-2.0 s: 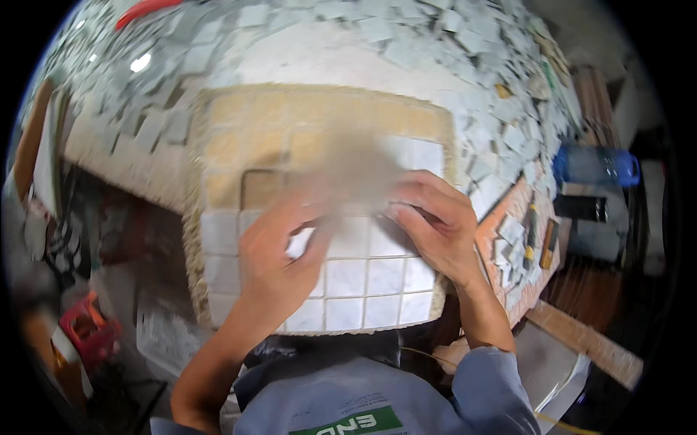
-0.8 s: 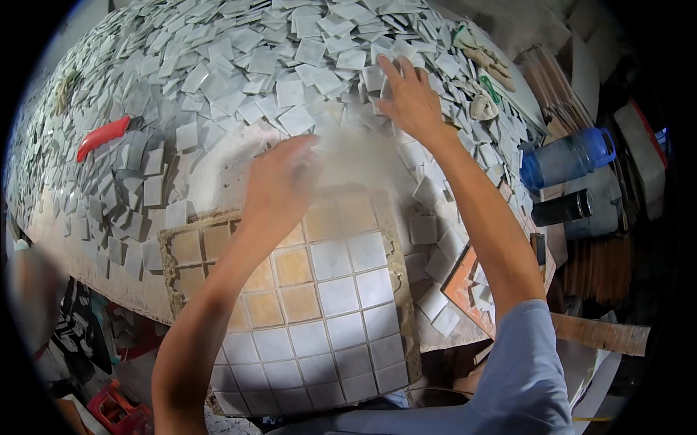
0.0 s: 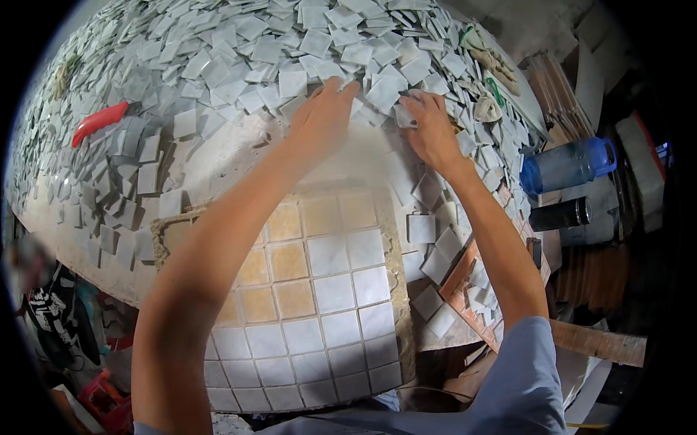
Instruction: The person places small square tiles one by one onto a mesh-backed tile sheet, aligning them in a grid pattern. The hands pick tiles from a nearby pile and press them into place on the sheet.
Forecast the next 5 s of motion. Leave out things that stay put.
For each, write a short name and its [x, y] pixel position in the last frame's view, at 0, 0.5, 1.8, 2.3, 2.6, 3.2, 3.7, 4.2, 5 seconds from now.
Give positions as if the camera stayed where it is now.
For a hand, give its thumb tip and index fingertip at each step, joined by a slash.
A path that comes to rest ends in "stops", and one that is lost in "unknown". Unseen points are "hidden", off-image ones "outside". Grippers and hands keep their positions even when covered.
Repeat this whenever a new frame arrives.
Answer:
glossy white square tile: [404, 114] [410, 111] [379, 237] [329, 361] stops
pale grey square tile: hidden hidden [422, 232] [373, 328] [391, 327] [396, 279] [307, 284] [298, 302] [296, 299]
marbled white square tile: hidden hidden hidden hidden [361, 319] hidden hidden hidden [351, 307]
white square tile: hidden hidden [289, 214] [235, 334] [237, 333] [241, 333] [235, 328] stops
left hand: [340, 116]/[349, 94] [352, 119]/[349, 97] [291, 219]/[289, 206] [238, 336]/[232, 318] [238, 335]/[233, 317] [242, 333]/[236, 316] [242, 329]/[237, 318] [241, 327]/[236, 314] [234, 327]/[230, 310]
right hand: [409, 126]/[403, 102] [410, 121]/[405, 99] [407, 232]/[398, 229] [362, 333]/[363, 322] [387, 335]/[372, 305] [412, 278]/[402, 267] [324, 275]/[318, 266] [318, 298]/[309, 286] [379, 294]/[369, 267]

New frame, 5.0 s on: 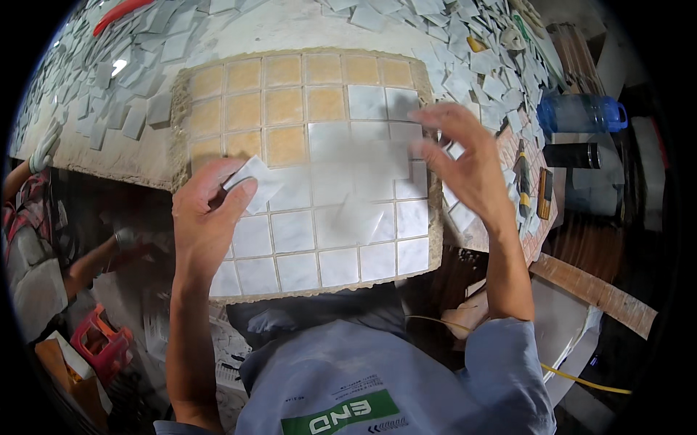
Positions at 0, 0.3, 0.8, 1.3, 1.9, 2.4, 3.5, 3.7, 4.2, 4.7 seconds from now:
marbled white square tile: [380, 169] [380, 169] [395, 163] [406, 167] [413, 164] [446, 103] hidden hidden hidden hidden
white square tile: [255, 182] [256, 178] [257, 171] [282, 133] [285, 144] stops
white square tile: hidden hidden hidden hidden hidden hidden hidden hidden [400, 30] [389, 107]
left hand: [249, 184]/[246, 167] [249, 181]/[246, 167] [249, 175]/[248, 158] [266, 122]/[274, 111] [269, 154]/[274, 126] [257, 137]/[258, 109] [302, 17]/[318, 3] [339, 14]/outside outside [267, 57]/[287, 59]
right hand: [415, 155]/[409, 121] [404, 180]/[409, 143] [414, 160]/[412, 155] [425, 167]/[423, 160] [434, 164]/[431, 158] [466, 104]/[460, 103] [374, 29]/[376, 12] [380, 24]/[383, 14] [397, 34]/[410, 32] [395, 100]/[385, 88]

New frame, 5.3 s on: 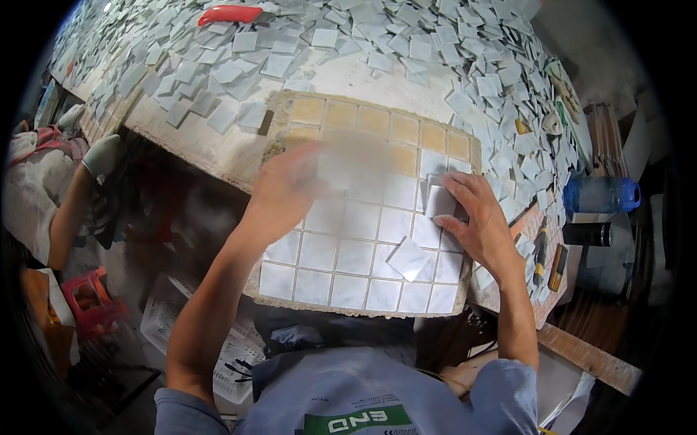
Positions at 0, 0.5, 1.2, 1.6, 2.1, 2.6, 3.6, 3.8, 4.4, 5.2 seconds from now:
white square tile: [439, 201] [431, 190] [407, 154] [404, 165] [401, 163] [430, 168] stops
white square tile: hidden hidden [437, 196] [437, 197] [436, 197] [435, 198] [455, 160] [458, 148] stops
white square tile: hidden hidden hidden hidden hidden hidden hidden hidden [455, 146] [435, 139]
white square tile: [335, 170] [318, 175] [326, 177] stops
left hand: [319, 183]/[330, 153] [311, 182]/[319, 160] [320, 197]/[321, 165] [319, 195]/[321, 164] [321, 194]/[323, 165] [340, 183]/[349, 156] [378, 183]/[389, 173] [378, 182]/[390, 174] [376, 183]/[388, 174] [372, 187]/[389, 178]
right hand: [444, 221]/[447, 183] [442, 187]/[436, 177] [429, 153]/[419, 145] [421, 199]/[416, 185] [417, 193]/[415, 184] [437, 192]/[436, 172] [450, 184]/[459, 158] [457, 165]/[463, 144] [464, 148]/[463, 137] [439, 164]/[447, 152]

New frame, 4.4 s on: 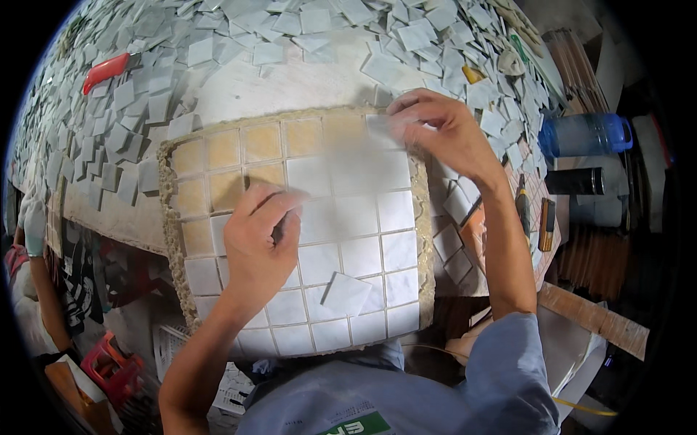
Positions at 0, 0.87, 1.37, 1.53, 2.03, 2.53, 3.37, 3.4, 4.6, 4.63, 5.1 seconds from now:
white square tile: [380, 133] [345, 137] stops
off-white square tile: hidden hidden hidden hidden [323, 18] [321, 107] [327, 169] [328, 169] [153, 277] [145, 291] hidden
left hand: [291, 211]/[300, 197] [288, 215]/[304, 201] [291, 210]/[302, 198] [291, 212]/[302, 198] [296, 215]/[306, 202] [297, 208]/[309, 196] [297, 207]/[307, 197] [297, 207]/[307, 197] [148, 291]/[151, 280] [141, 302]/[144, 293] [191, 398]/[181, 403]
right hand: [397, 128]/[393, 112] [365, 161]/[372, 143] [368, 144]/[363, 129] [366, 81]/[364, 71] [324, 33]/[336, 9] [330, 98]/[328, 92] [365, 176]/[354, 171] [365, 178]/[355, 173] [370, 296]/[364, 259] [369, 299]/[362, 263] [370, 294]/[370, 267]

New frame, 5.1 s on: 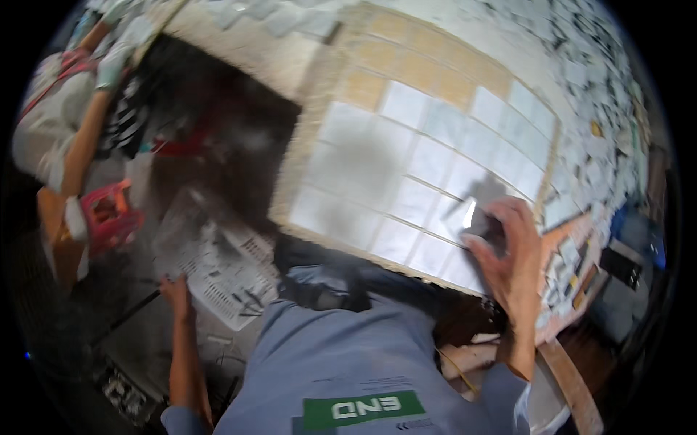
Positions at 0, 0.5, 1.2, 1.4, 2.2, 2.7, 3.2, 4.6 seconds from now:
glossy white square tile: [462, 219] [527, 180] [562, 139] [574, 115] hidden hidden hidden hidden
pale grey square tile: hidden hidden hidden hidden outside [493, 21] [465, 66] [457, 93]
white square tile: hidden hidden hidden hidden outside outside [393, 47] [392, 85]
left hand: [182, 272]/[167, 273] [309, 130]/[313, 96] [385, 98]/[390, 64] [389, 7]/outside outside [410, 5]/outside [384, 80]/[380, 40] [390, 118]/[385, 72]
right hand: [474, 241]/[492, 213] [537, 188]/[539, 172] [570, 139]/[565, 135] [568, 116]/[571, 113] outside [501, 26]/[493, 21] [487, 73]/[477, 69] [478, 109]/[478, 96]

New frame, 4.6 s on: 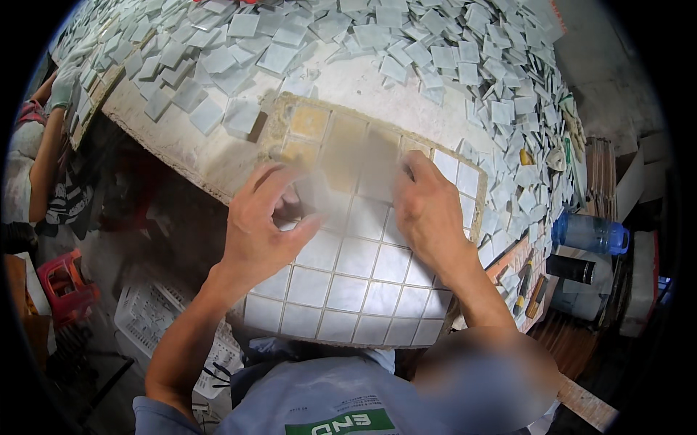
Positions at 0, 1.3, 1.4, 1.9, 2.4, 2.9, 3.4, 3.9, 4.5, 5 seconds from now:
white square tile: [311, 192] [340, 169] stops
pale grey square tile: hidden hidden hidden hidden hidden hidden [460, 55] [464, 93] [418, 149] [415, 159]
pale grey square tile: hidden hidden hidden hidden hidden hidden hidden [395, 55] [350, 128] [352, 136]
left hand: [314, 217]/[305, 175] [326, 182]/[339, 148] [326, 183]/[336, 146] [313, 172]/[318, 140] [289, 172]/[315, 154] [359, 77]/[366, 49] [420, 72]/[422, 51] [385, 42]/[380, 42] [347, 111]/[348, 110] [346, 123]/[348, 122]
right hand: [399, 188]/[398, 175] [389, 197]/[389, 168] [389, 197]/[389, 169] [389, 194]/[389, 166] [403, 188]/[398, 163] [463, 93]/[474, 77] [459, 58]/[473, 55] [475, 92]/[470, 87] [432, 145]/[426, 140] [419, 190]/[422, 180]

